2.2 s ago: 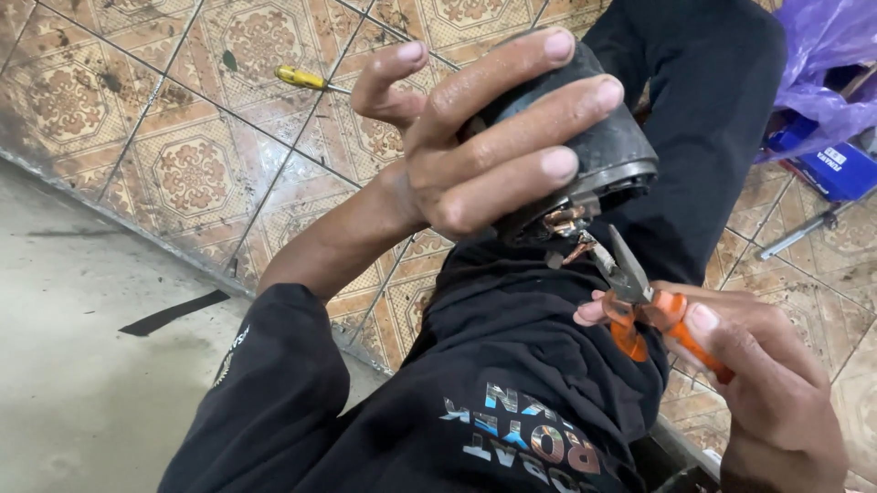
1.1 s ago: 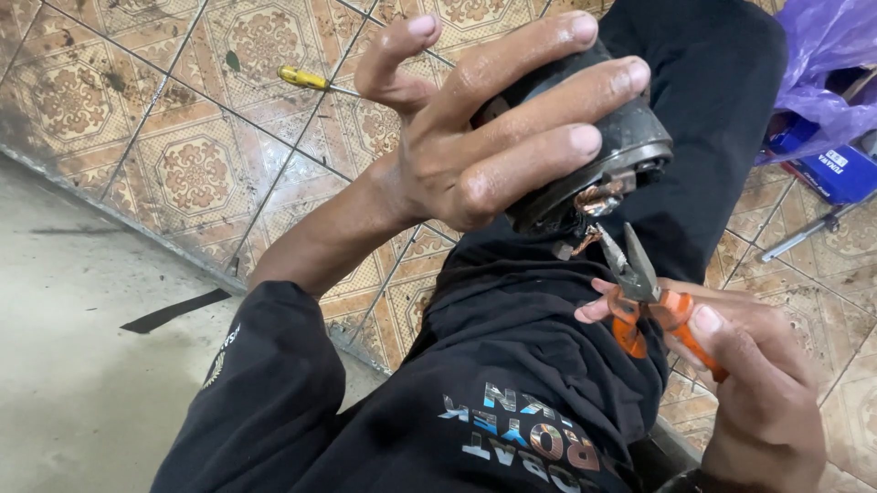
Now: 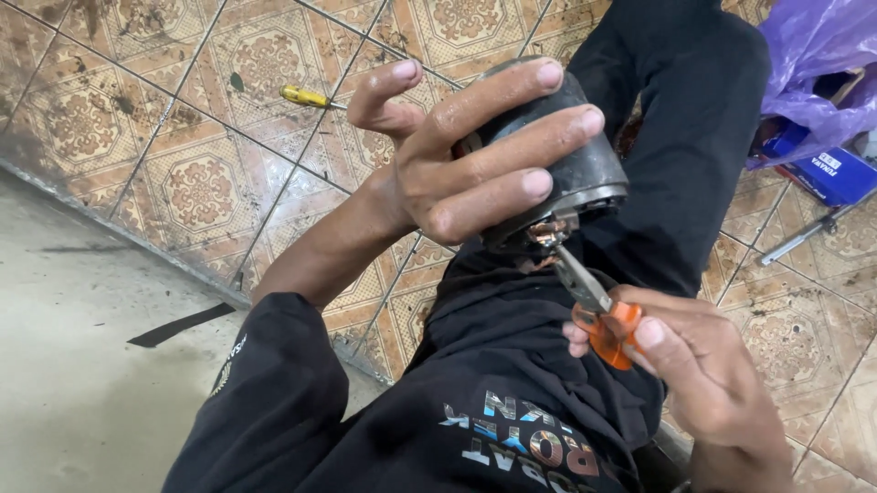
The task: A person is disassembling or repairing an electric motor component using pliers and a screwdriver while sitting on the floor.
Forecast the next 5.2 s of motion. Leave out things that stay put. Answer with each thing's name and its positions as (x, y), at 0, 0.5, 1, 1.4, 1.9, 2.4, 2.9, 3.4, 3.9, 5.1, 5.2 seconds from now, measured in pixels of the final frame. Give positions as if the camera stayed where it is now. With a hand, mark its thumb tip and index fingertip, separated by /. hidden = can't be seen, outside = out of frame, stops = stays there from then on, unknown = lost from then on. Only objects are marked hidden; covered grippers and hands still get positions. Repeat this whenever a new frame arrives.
black cylindrical motor housing: (545, 153) (555, 165) (556, 188) (573, 174) (577, 169) (564, 158) (564, 164) (571, 171) (572, 164) (551, 135) (552, 134)
orange-handled needle-nose pliers: (603, 315) (594, 319) (625, 332) (638, 302) (633, 286) (615, 291) (597, 294) (627, 293) (616, 293) (604, 298) (627, 280)
left hand: (575, 205)/(538, 178) (573, 212)/(563, 192) (559, 263)/(567, 243) (576, 233)/(584, 221) (598, 239)/(599, 204) (582, 218)/(557, 189) (579, 229)/(558, 192) (584, 238)/(577, 214) (594, 229)/(594, 193) (550, 198)/(535, 118) (558, 154)/(539, 118)
right hand: (643, 317)/(638, 375) (623, 341)/(580, 339) (653, 339)/(592, 326) (661, 304)/(622, 316) (656, 279)/(625, 328) (648, 287)/(590, 319) (637, 294)/(568, 317) (655, 297)/(673, 351) (631, 291)/(562, 302) (608, 323)/(633, 356) (629, 310)/(603, 319)

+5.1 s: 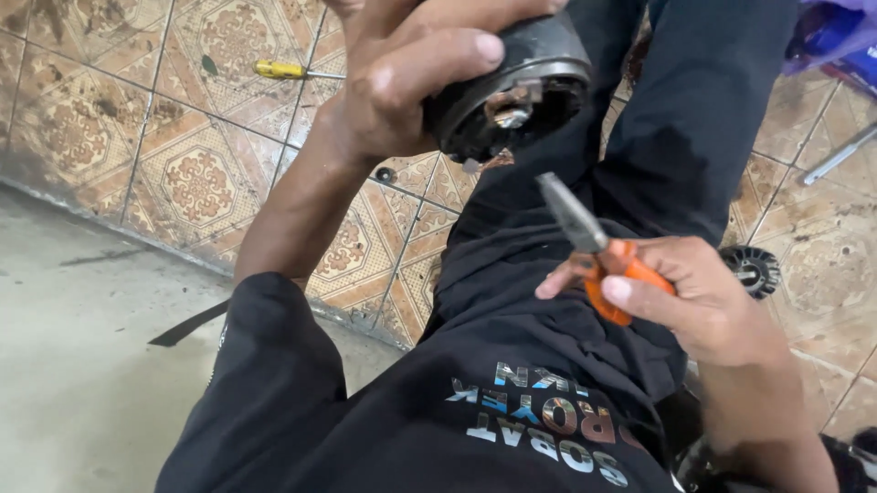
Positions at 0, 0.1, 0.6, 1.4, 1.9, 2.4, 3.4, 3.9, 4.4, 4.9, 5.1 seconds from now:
black cylindrical motor housing: (504, 75) (508, 74) (571, 127) (547, 247) (541, 150) (581, 151) (666, 147) (638, 157) (633, 133) (593, 201) (564, 196)
orange-handled needle-nose pliers: (603, 255) (627, 232) (737, 137) (646, 104) (751, 36) (705, 92) (729, 98) (707, 110) (714, 100) (659, 205) (635, 249)
left hand: (516, 152)/(479, 57) (522, 97)/(486, 56) (615, 101)/(637, 183) (517, 233)/(614, 136) (486, 141)/(651, 129) (503, 147)/(699, 84) (567, 137)/(788, 99) (521, 120)/(741, 118) (582, 145)/(691, 87) (636, 236)/(538, 134) (622, 269)/(513, 131)
right hand: (607, 283)/(639, 316) (630, 266)/(604, 278) (550, 229)/(689, 142) (611, 271)/(581, 172) (751, 90)/(702, 50) (704, 130)/(745, 139) (726, 139)/(728, 134) (732, 134)/(710, 127) (716, 157)/(690, 129) (633, 266)/(623, 282) (642, 238)/(650, 262)

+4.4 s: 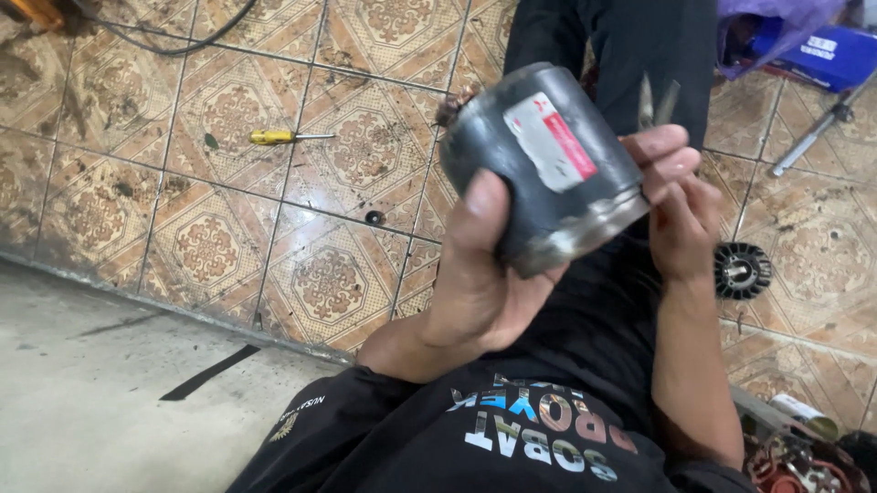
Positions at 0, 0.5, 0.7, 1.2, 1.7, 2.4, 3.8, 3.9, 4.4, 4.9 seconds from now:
black cylindrical motor housing: (541, 164) (500, 224) (476, 223) (449, 218) (457, 239) (405, 181) (366, 112) (367, 112) (378, 104) (377, 96)
orange-handled needle-nose pliers: (651, 120) (613, 219) (597, 262) (588, 231) (536, 222) (497, 256) (407, 168) (409, 166) (419, 153) (418, 149)
left hand: (486, 181)/(594, 119) (548, 249)/(441, 178) (540, 279)/(422, 178) (522, 302)/(399, 158) (506, 325)/(427, 172) (406, 227)/(395, 102) (304, 91)/(387, 73) (305, 89)/(383, 69) (315, 80)/(372, 53) (319, 70)/(373, 54)
right hand: (661, 170)/(637, 148) (597, 277)/(592, 294) (599, 251)/(613, 273) (584, 222)/(595, 227) (578, 207)/(545, 206) (500, 214)/(511, 253) (444, 156)/(459, 218) (446, 150)/(459, 214) (442, 146)/(464, 193) (423, 171)/(424, 202)

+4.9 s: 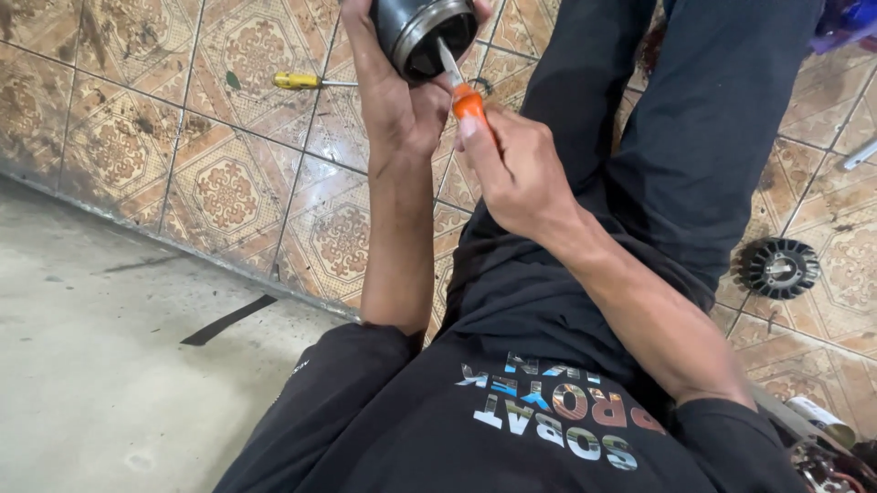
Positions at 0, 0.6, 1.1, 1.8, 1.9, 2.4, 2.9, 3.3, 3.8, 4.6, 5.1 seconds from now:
black cylindrical motor housing: (422, 27) (398, 15) (411, 11) (419, 0) outside (406, 0) outside outside (440, 8) (469, 38) (478, 59)
orange-handled needle-nose pliers: (463, 96) (468, 111) (469, 94) (473, 118) (477, 130) (482, 113) (491, 119) (493, 147) (545, 112) (537, 132) (543, 143)
left hand: outside outside outside outside outside outside outside outside outside outside/(496, 5) (441, 15)/(516, 40)
right hand: (467, 121)/(463, 158) (504, 108)/(513, 161) (504, 91)/(504, 139) (482, 131)/(452, 143) (503, 134)/(450, 146) (519, 114)/(528, 165) (496, 146)/(471, 148) (505, 163)/(474, 167) (554, 146)/(567, 141) (549, 144)/(579, 191) (557, 157)/(576, 199)

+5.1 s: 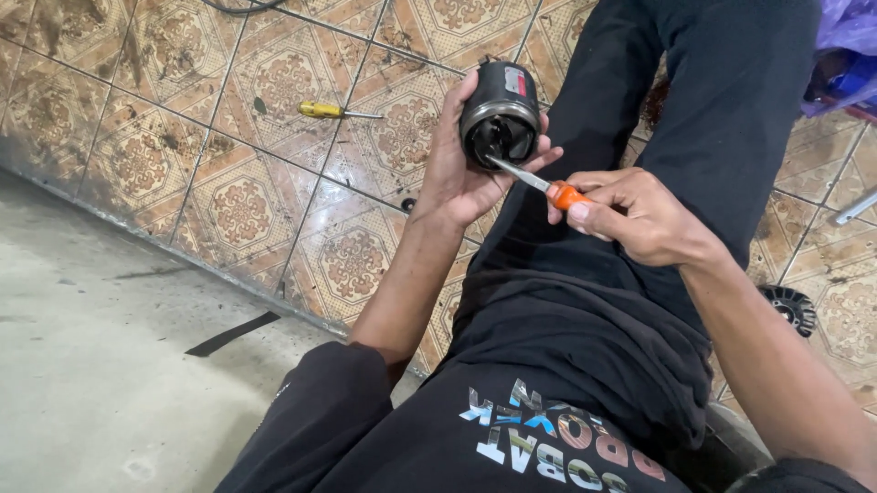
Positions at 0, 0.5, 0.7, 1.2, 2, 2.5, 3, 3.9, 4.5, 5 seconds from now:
black cylindrical motor housing: (499, 115) (498, 125) (475, 125) (487, 127) (478, 122) (481, 122) (479, 121) (503, 118) (484, 118) (491, 113)
orange-handled needle-nose pliers: (555, 192) (550, 203) (536, 202) (537, 205) (522, 206) (524, 214) (523, 210) (542, 219) (513, 227) (543, 209)
left hand: (470, 77)/(533, 100) (465, 91)/(529, 115) (447, 94)/(492, 95) (465, 96)/(519, 116) (446, 95)/(504, 104) (448, 98)/(506, 102) (447, 94)/(504, 93) (469, 91)/(532, 104) (447, 97)/(516, 100) (461, 92)/(508, 86)
right hand: (568, 206)/(583, 244) (573, 216)/(582, 249) (546, 224)/(549, 236) (531, 221)/(561, 246) (514, 224)/(545, 248) (531, 213)/(564, 266) (515, 223)/(521, 246) (555, 219)/(569, 277) (534, 217)/(553, 274) (538, 221)/(541, 233)

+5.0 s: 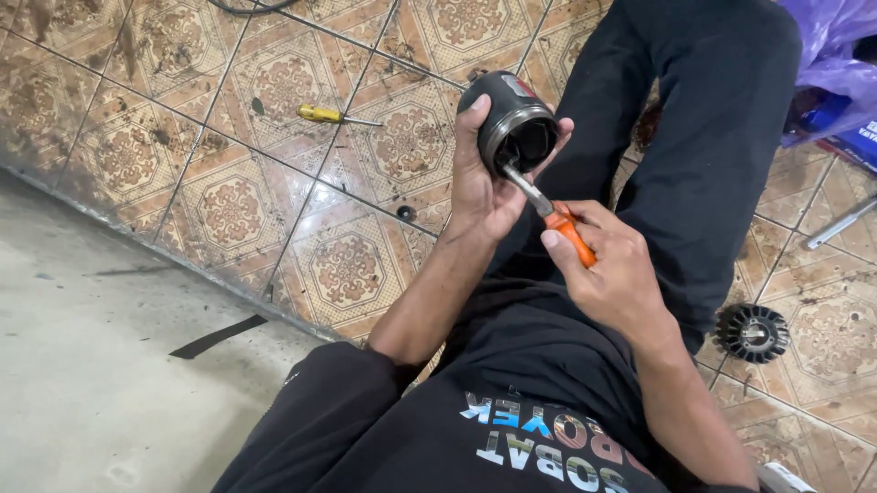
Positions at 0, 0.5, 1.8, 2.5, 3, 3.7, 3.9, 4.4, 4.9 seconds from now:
black cylindrical motor housing: (507, 123) (520, 130) (531, 128) (490, 125) (499, 131) (532, 129) (522, 130) (549, 159) (571, 212)
orange-handled needle-nose pliers: (554, 219) (543, 228) (559, 220) (527, 202) (514, 224) (541, 205) (546, 215) (544, 238) (643, 218)
left hand: (481, 101)/(524, 98) (484, 112)/(546, 115) (481, 140)/(561, 95) (450, 131)/(519, 83) (447, 141)/(531, 98) (508, 138)/(556, 101) (471, 151)/(553, 104) (519, 214)/(577, 88) (594, 253)/(567, 151)
right hand: (549, 230)/(550, 242) (554, 223)/(574, 281) (554, 236)/(557, 235) (529, 209)/(545, 256) (537, 214)/(549, 267) (535, 209)/(540, 240) (547, 204)/(564, 262) (551, 241)/(543, 262) (647, 245)/(623, 270)

